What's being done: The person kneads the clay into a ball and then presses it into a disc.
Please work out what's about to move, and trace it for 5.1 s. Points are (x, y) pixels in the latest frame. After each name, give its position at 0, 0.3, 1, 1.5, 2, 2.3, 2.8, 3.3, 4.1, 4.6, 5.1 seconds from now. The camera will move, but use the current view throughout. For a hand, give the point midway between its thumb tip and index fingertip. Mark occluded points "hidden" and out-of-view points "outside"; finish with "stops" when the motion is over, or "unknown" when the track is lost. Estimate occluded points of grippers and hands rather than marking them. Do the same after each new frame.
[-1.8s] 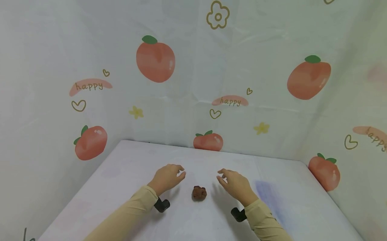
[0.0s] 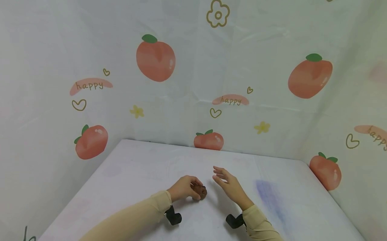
brown clay lump: (200, 192) (201, 184) (205, 174) (208, 174) (208, 177) (204, 181) (206, 187) (201, 193) (218, 195) (214, 197) (211, 200)
left hand: (200, 194) (200, 187) (209, 176) (213, 176) (194, 152) (197, 156) (200, 164) (199, 168) (213, 183) (210, 179) (205, 175)
right hand: (211, 173) (211, 172) (205, 167) (205, 165) (204, 164) (203, 164) (209, 164) (204, 169) (224, 165) unknown

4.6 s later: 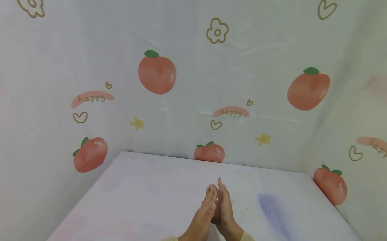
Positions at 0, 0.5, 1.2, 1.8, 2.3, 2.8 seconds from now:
brown clay lump: (216, 214) (213, 217) (203, 214) (207, 212) (210, 210) (208, 207)
left hand: (212, 195) (206, 190) (197, 187) (202, 184) (208, 187) (203, 188)

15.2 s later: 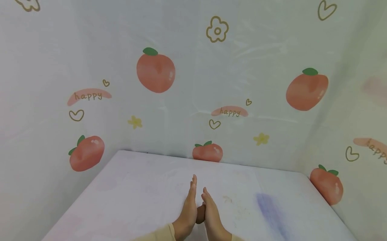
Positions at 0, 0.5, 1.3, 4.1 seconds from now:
brown clay lump: (201, 214) (201, 214) (202, 206) hidden

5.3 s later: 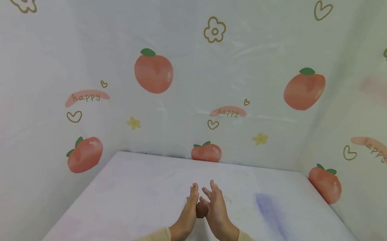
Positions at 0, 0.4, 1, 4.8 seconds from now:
brown clay lump: (201, 210) (204, 217) (200, 210) (215, 213)
right hand: (210, 183) (209, 182) (203, 185) unknown

